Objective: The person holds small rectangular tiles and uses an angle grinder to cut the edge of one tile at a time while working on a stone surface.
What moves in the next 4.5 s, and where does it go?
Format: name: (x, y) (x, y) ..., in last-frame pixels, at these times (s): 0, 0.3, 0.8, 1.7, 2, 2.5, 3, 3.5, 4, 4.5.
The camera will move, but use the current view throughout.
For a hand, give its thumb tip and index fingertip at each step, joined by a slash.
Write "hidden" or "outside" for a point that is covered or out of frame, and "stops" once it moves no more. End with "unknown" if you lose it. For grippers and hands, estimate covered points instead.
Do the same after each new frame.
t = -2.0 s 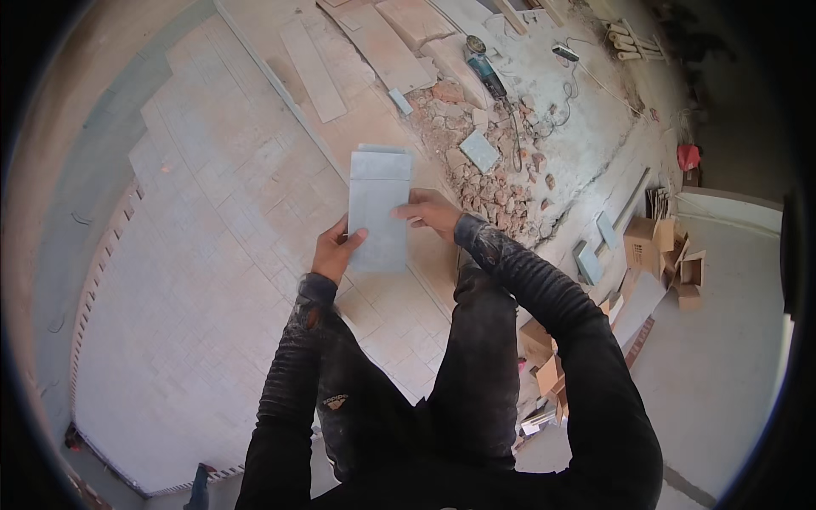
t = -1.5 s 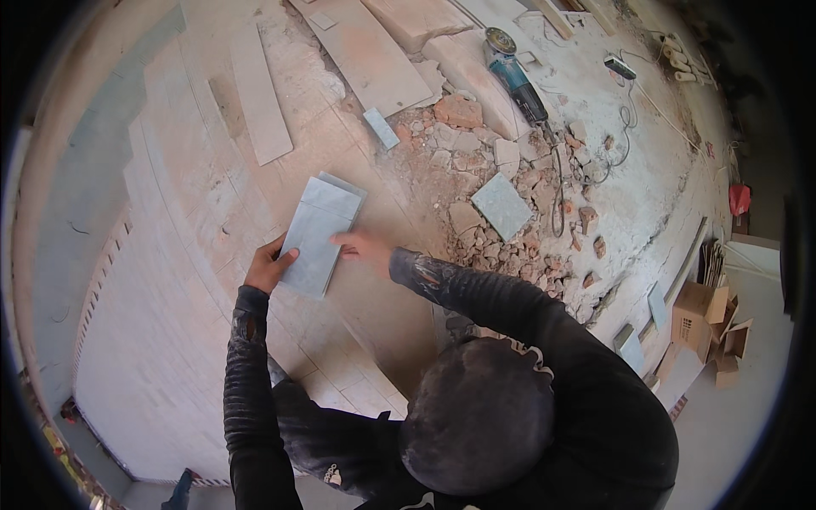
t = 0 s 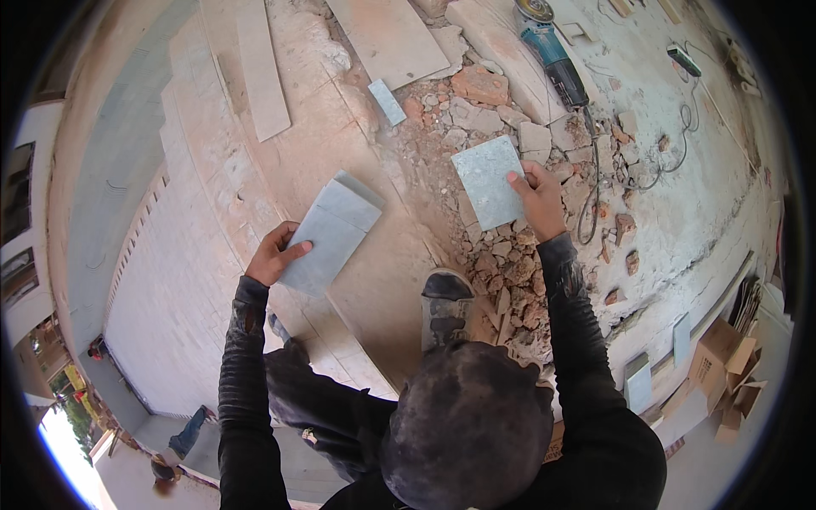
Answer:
stack of grey-blue rectangular tiles: (331, 233) (366, 290) (351, 281) (337, 200) (347, 200) (363, 241) (375, 232) (373, 224) stops
grey-blue rectangular tile: hidden hidden hidden hidden hidden hidden hidden (371, 257) (366, 132) (367, 131)
squarish grey-blue tile piece: (492, 182) (364, 149) (357, 152) (531, 234) stops
narrow grey-blue tile strip: (386, 102) (386, 102) (386, 102) (386, 102) (386, 102) (386, 102) (386, 102) (427, 129) (489, 195) (487, 194)
left hand: (311, 249)/(309, 238) (362, 290)/(358, 273) (357, 276)/(354, 258) (317, 203)/(318, 193) (322, 211)/(325, 199) (351, 262)/(349, 240) (371, 289)/(348, 232) (366, 296)/(354, 240) (361, 171)/(349, 118) (361, 169)/(350, 118)
right hand: (504, 169)/(502, 159) (382, 138)/(386, 135) (376, 144)/(387, 140) (549, 228)/(555, 223) (408, 173)/(407, 167) (402, 217)/(411, 211) (412, 178)/(424, 182) (432, 135)/(443, 136) (506, 188)/(512, 186) (554, 129)/(559, 126)

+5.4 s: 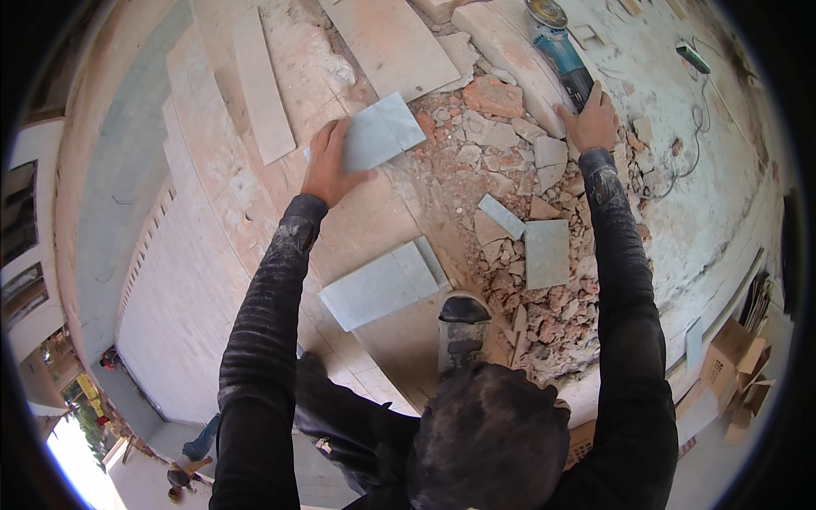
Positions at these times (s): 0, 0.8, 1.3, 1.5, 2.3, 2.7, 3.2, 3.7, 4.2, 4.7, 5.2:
grey-blue rectangular tile: (371, 136) (364, 140) (356, 147) (356, 147) (356, 147) (360, 142) (370, 118) (380, 108) stops
teal angle grinder: (562, 56) (556, 48) (565, 86) (531, 136) (518, 160) (512, 183) (486, 163) (364, 125) (350, 119) stops
left hand: (369, 174)/(347, 118) (363, 178)/(332, 123) (438, 217)/(420, 200) (524, 246)/(515, 246) (453, 242)/(439, 244) (349, 185)/(320, 132) (352, 159)/(328, 113) (346, 164)/(327, 123) (342, 163)/(328, 130) stops
right hand: (560, 105)/(599, 80) (550, 84)/(585, 71) (557, 118)/(552, 114) (519, 182)/(512, 168) (484, 207)/(494, 183) (500, 233)/(503, 206) (476, 220)/(487, 179) (372, 177)/(400, 148) (352, 169)/(386, 132) stops

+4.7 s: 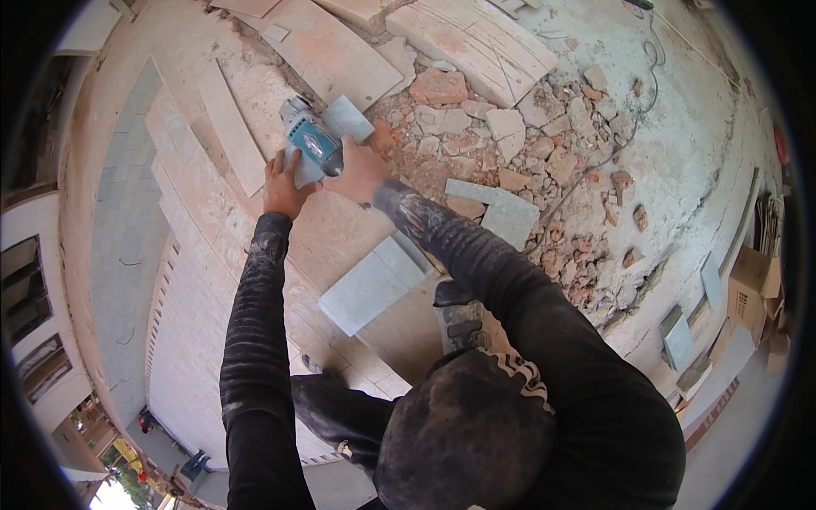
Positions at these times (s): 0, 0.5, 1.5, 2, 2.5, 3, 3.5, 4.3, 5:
grey-blue rectangular tile: (338, 125) (336, 126) (338, 125) (339, 125) (340, 125) (341, 125) (343, 125) (306, 155) (316, 140)
teal angle grinder: (314, 140) (313, 140) (315, 139) (316, 139) (317, 140) (320, 143) (325, 150) (338, 162) (349, 174)
right hand: (323, 184)/(349, 142) (325, 183)/(348, 141) (327, 181)/(348, 145) (325, 183)/(350, 145) (326, 183)/(350, 145) (332, 187)/(354, 145) (341, 191)/(358, 162) (356, 206)/(372, 173) (367, 219)/(383, 186)

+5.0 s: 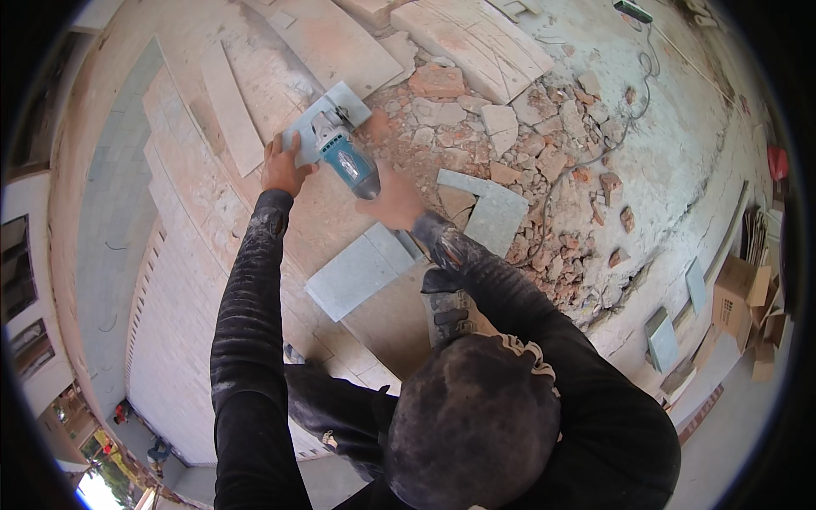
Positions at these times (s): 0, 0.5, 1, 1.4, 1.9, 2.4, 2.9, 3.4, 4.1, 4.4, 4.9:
grey-blue rectangular tile: (314, 125) (311, 126) (309, 127) (307, 127) (300, 139) (300, 142) (300, 146) (300, 145) (300, 143) (299, 141) (301, 135)
teal angle grinder: (345, 158) (351, 164) (350, 161) (344, 152) (333, 144) (322, 130) (317, 126) (317, 126) (323, 132) (327, 137) (334, 143)
right hand: (360, 203)/(377, 172) (367, 210)/(383, 177) (366, 207)/(382, 170) (359, 198)/(375, 164) (348, 188)/(364, 157) (332, 174)/(354, 147) (319, 171)/(349, 141) (320, 170)/(349, 139) (335, 174)/(355, 151) (339, 180)/(358, 155) (347, 187)/(365, 159)

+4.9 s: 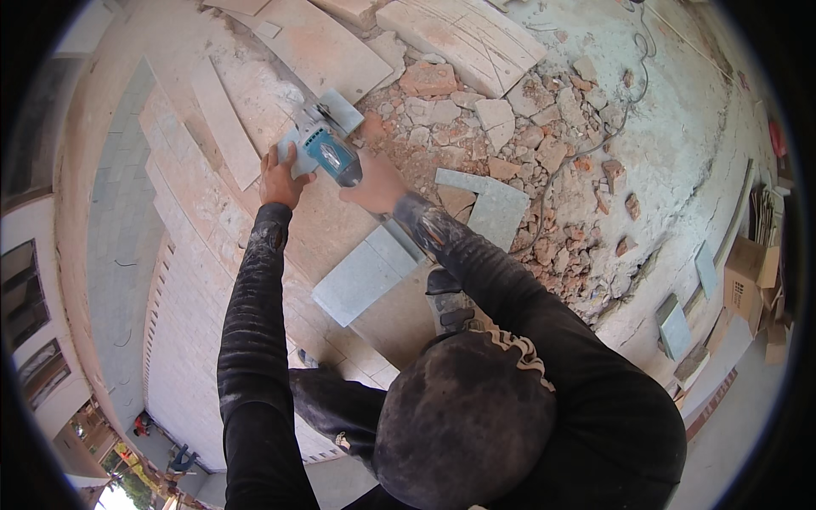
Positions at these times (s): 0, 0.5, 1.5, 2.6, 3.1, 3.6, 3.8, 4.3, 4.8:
grey-blue rectangular tile: (297, 144) (299, 140) (303, 136) (302, 149) (287, 139) (243, 148) (237, 150) (241, 156) (241, 156)
grey-blue rectangular tile: hidden hidden hidden hidden hidden hidden hidden (360, 274) (367, 247)
teal angle grinder: (329, 150) (336, 155) (340, 161) (325, 126) (423, 82) (436, 86) (435, 86) (453, 92) (457, 98)
left hand: (309, 178)/(292, 144) (309, 177)/(292, 143) (309, 177)/(293, 143) (314, 179)/(294, 140) (297, 171)/(255, 138) (269, 157)/(223, 164) (268, 159)/(225, 168) (389, 305)/(352, 258) (369, 278)/(335, 231)
right hand: (345, 194)/(362, 164) (351, 197)/(365, 168) (356, 204)/(370, 175) (344, 165)/(359, 139) (423, 128)/(434, 115) (436, 134)/(442, 115) (436, 135)/(441, 115) (449, 138)/(456, 123) (453, 141)/(462, 130)

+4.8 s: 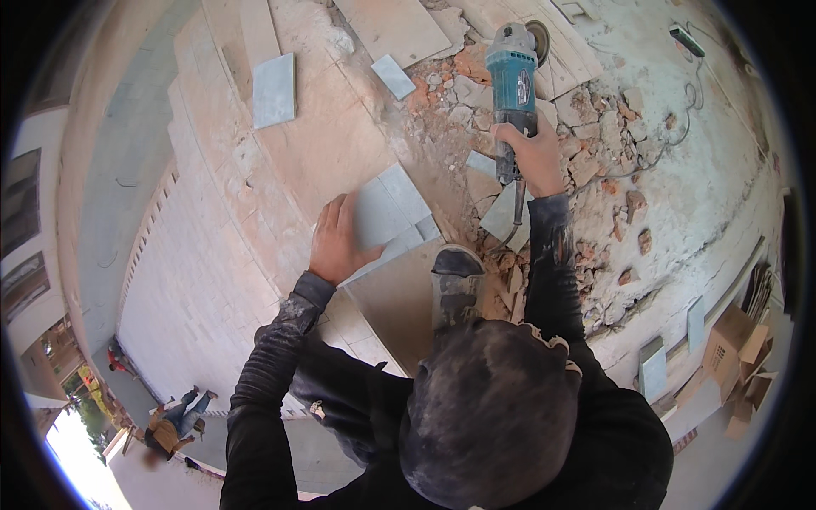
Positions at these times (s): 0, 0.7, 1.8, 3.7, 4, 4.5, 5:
grey-blue rectangular tile: (383, 210) (368, 78) (370, 76) hidden (371, 73) stops
teal angle grinder: (514, 87) (471, 73) (351, 73) hidden (350, 71) stops
left hand: (376, 243)/(354, 187) (364, 108)/(341, 66) (344, 125)/(329, 86) unknown
right hand: (500, 127)/(509, 119) (464, 120)/(478, 101) (353, 119)/(380, 93) unknown

